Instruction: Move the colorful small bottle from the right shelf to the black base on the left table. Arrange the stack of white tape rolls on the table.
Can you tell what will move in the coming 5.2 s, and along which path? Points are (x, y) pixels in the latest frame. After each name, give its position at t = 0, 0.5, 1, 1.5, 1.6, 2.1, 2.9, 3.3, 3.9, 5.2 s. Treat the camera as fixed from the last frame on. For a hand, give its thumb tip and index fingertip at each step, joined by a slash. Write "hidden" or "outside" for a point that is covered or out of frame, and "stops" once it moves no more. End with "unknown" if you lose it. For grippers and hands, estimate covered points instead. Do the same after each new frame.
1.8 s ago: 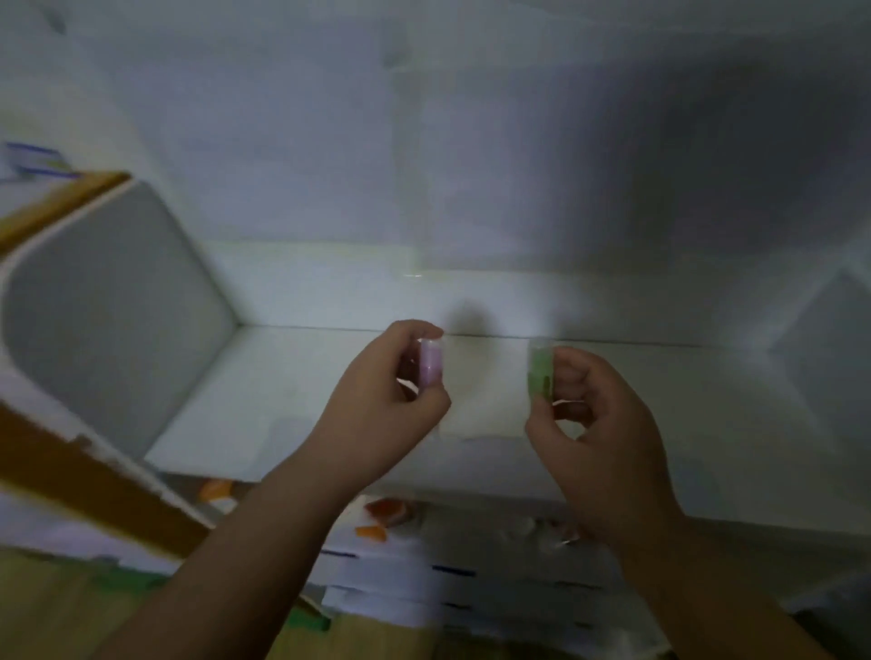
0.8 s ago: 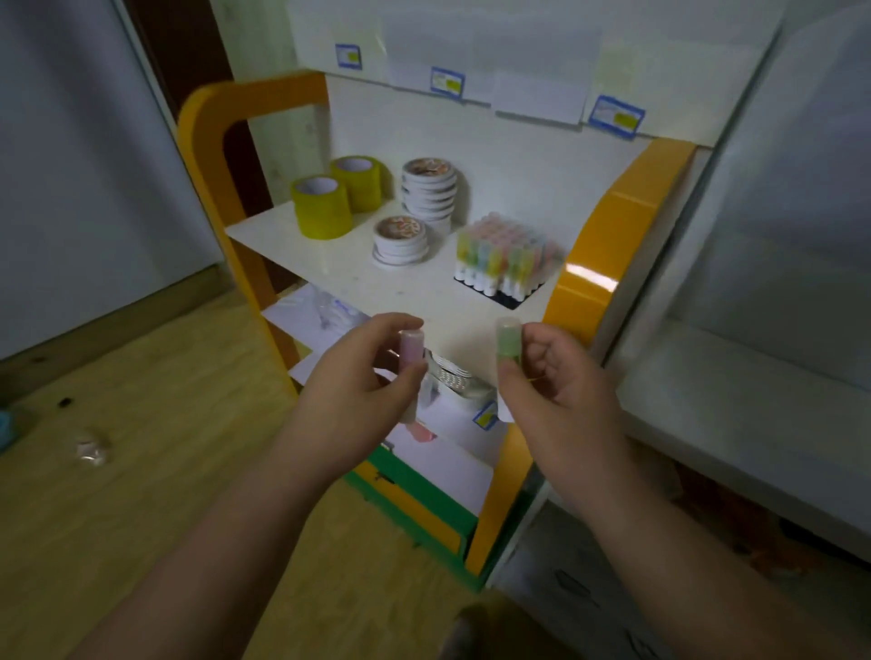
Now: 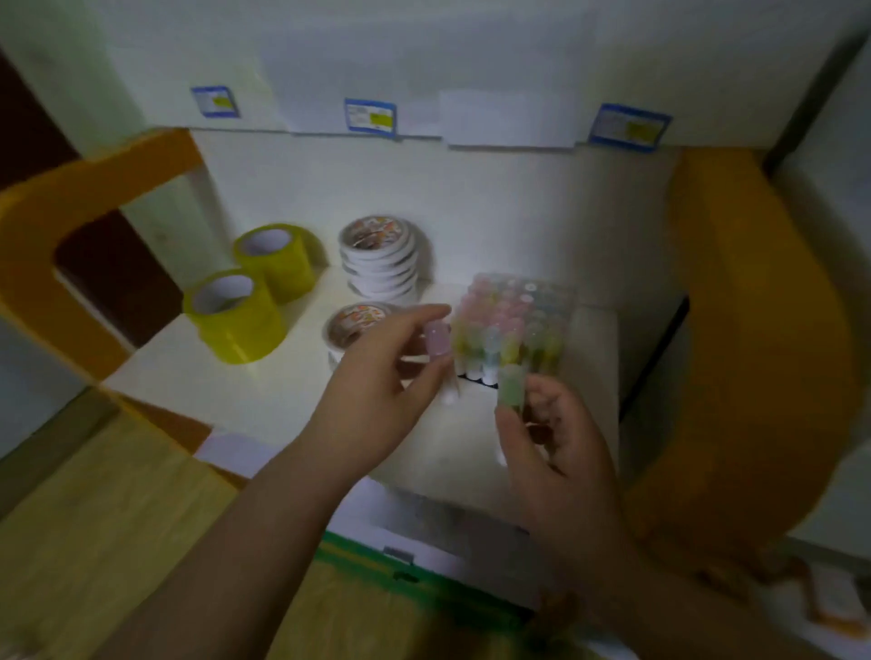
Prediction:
small green-capped bottle: (510, 397) (569, 404) (579, 399) (567, 366) (565, 365) (565, 367) (545, 373) (552, 367) stops
left hand: (447, 356)/(455, 314) (532, 342)/(547, 316) (515, 364)/(541, 327) (503, 355)/(540, 334) (503, 357)/(538, 335) (503, 367)/(534, 334) (443, 384)/(459, 335) (315, 343)/(311, 318) (339, 305)/(358, 299) (347, 316)/(355, 300)
right hand: (502, 407)/(500, 384) (544, 404)/(558, 387) (548, 403)/(567, 394) (547, 377)/(552, 373) (546, 375)/(548, 375) (548, 381)/(550, 382) (531, 387)/(522, 383) (423, 369)/(421, 364) (391, 314)/(400, 306) (397, 321)/(381, 315)

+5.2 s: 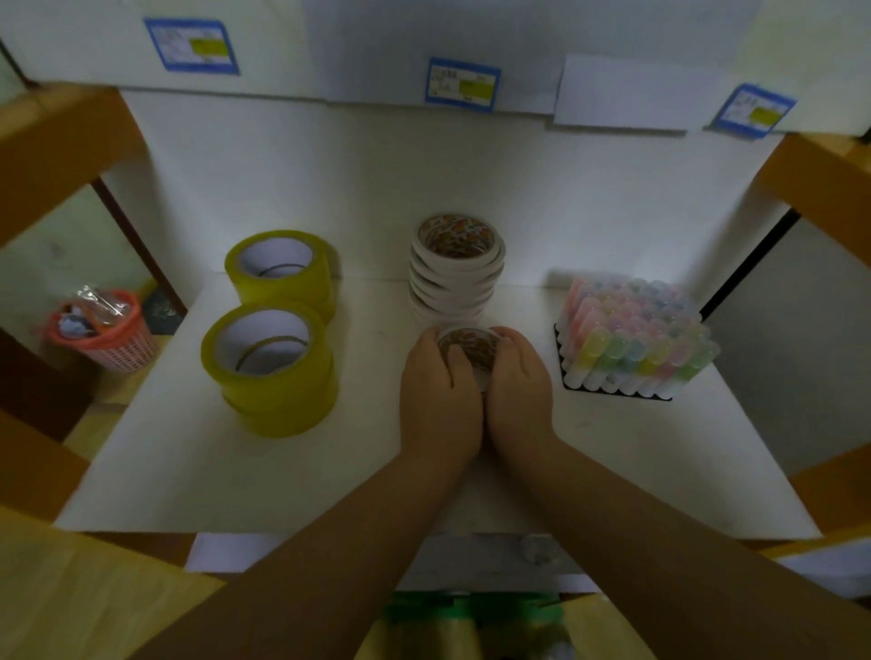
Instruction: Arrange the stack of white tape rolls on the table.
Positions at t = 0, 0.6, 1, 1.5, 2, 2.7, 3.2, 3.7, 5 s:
short stack of white tape rolls: (470, 359) (470, 387) stops
left hand: (449, 345)/(436, 322) (401, 311)/(376, 289) (422, 210)/(446, 239) (433, 220)/(444, 229) (419, 215)/(428, 237) (411, 210)/(421, 238) (398, 221)/(435, 240) (400, 246)/(438, 251) (380, 236)/(425, 236)
right hand: (504, 341)/(480, 336) (560, 310)/(559, 282) (499, 233)/(468, 237) (489, 229)/(455, 240) (502, 231)/(458, 238) (499, 237)/(460, 244) (502, 238)/(457, 242) (490, 253)/(465, 251) (516, 253)/(476, 237)

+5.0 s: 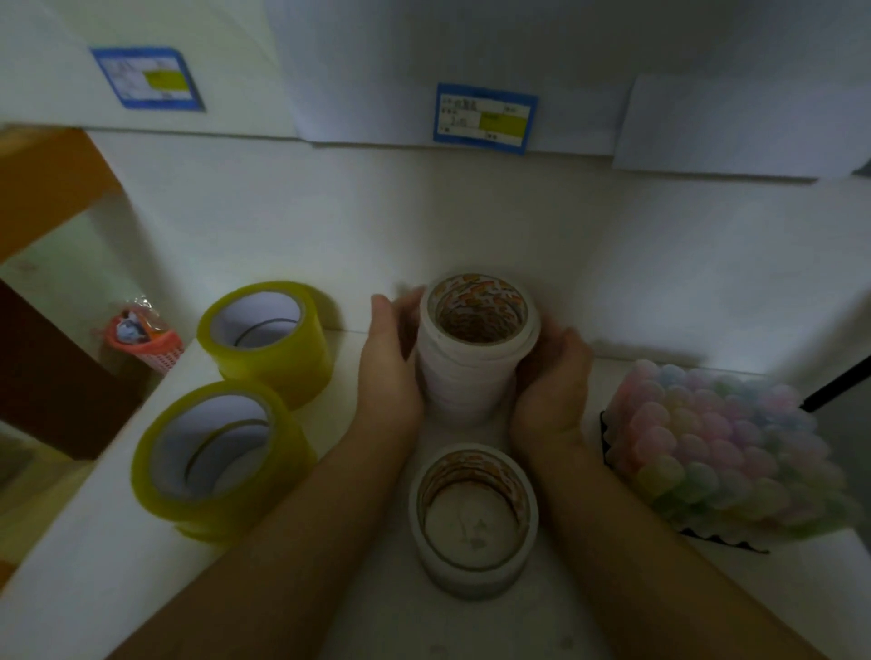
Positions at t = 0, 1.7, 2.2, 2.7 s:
left hand: (379, 300)/(438, 297) (420, 349)/(428, 332) (423, 343)/(445, 344) (421, 326)/(444, 324)
right hand: (554, 322)/(501, 305) (522, 318)/(487, 315) (519, 316)/(482, 316) (520, 317)/(486, 323)

